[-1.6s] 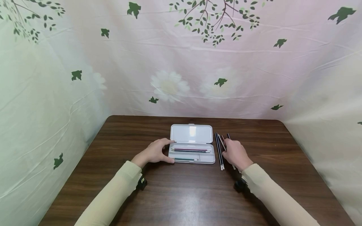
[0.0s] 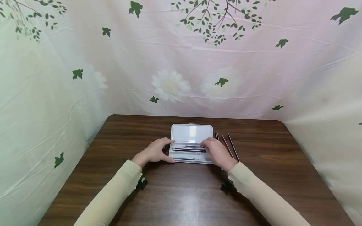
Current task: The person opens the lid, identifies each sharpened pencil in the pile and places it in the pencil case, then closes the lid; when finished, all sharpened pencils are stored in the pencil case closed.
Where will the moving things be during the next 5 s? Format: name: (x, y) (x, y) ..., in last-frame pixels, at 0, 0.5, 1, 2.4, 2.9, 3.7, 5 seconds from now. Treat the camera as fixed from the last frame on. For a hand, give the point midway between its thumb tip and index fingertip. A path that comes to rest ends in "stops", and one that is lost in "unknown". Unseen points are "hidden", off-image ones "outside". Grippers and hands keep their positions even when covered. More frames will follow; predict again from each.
white pencil case lid: (192, 133) (192, 133) (192, 133) (192, 133) (193, 134) (192, 148) (192, 151)
lavender sharpened pencil: (200, 148) (193, 147) (192, 147) (192, 147) (192, 147) hidden hidden
right hand: (206, 147) (198, 148) (199, 146) (216, 135) (216, 138) (215, 150) (214, 154)

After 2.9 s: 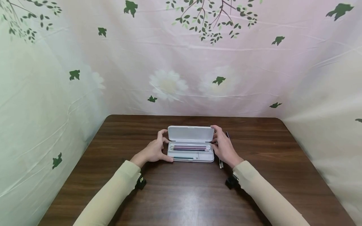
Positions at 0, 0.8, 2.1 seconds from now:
white pencil case lid: (191, 133) (190, 147) (190, 150)
right hand: (214, 136) (213, 148) (212, 152)

